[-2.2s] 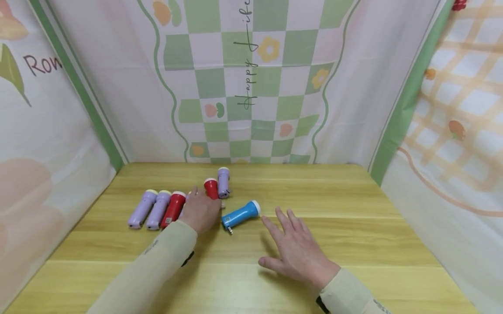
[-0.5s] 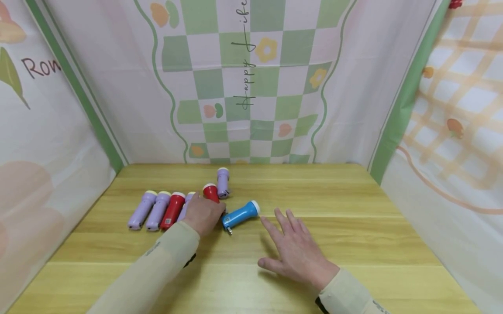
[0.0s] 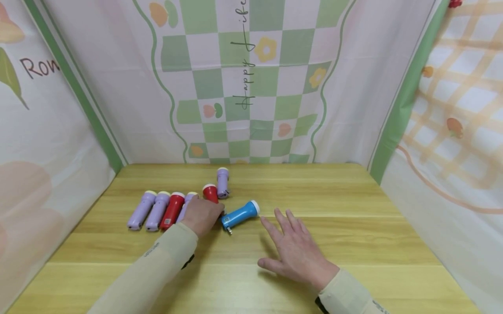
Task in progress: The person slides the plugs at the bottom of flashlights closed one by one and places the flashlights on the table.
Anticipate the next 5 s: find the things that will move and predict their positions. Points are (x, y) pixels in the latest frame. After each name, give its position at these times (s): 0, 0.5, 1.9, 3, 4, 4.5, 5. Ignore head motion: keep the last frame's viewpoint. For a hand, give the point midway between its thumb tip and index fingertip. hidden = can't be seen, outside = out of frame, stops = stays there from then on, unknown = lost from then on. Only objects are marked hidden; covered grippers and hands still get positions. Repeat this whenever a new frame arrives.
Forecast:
red flashlight: (211, 196) (212, 195) (210, 201) (224, 224) (238, 241) (243, 244) (245, 247)
left hand: (224, 216) (225, 212) (226, 203) (238, 214) (253, 227) (260, 225) (264, 234)

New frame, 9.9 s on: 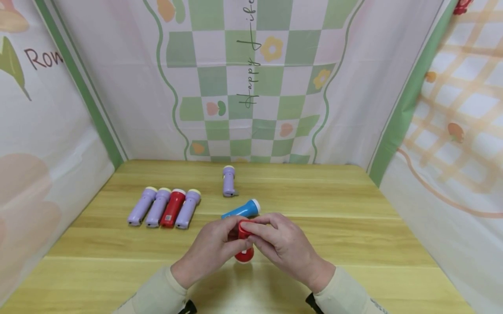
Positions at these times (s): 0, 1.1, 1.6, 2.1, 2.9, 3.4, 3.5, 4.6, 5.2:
red flashlight: (244, 241) (243, 238) (235, 225) (224, 220) (217, 210) (212, 207) stops
left hand: (265, 234) (260, 232) (251, 226) (247, 219) (237, 212) (230, 212) (229, 213) (228, 223) (225, 224)

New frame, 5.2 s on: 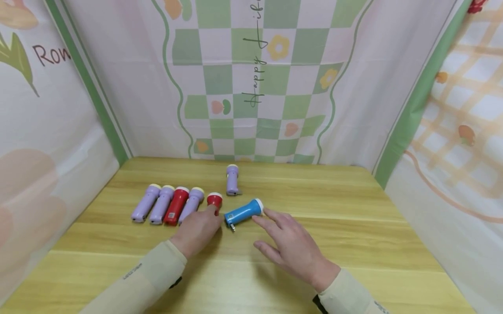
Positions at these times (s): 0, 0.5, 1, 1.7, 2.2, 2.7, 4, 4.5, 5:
left hand: (228, 223) (223, 222) (218, 221) (218, 224) (217, 223) (218, 223) (254, 227) (253, 231) (254, 231)

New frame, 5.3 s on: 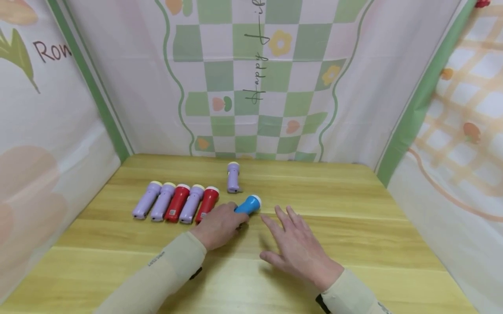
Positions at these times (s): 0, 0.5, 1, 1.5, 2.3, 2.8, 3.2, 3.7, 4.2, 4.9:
blue flashlight: (244, 209) (243, 210) (241, 210) (241, 215) (243, 223) (247, 229) (251, 235) (253, 240) stops
left hand: (254, 225) (256, 221) (257, 219) (257, 217) (259, 218) (267, 218) (273, 221) (275, 227) (274, 229) (273, 231)

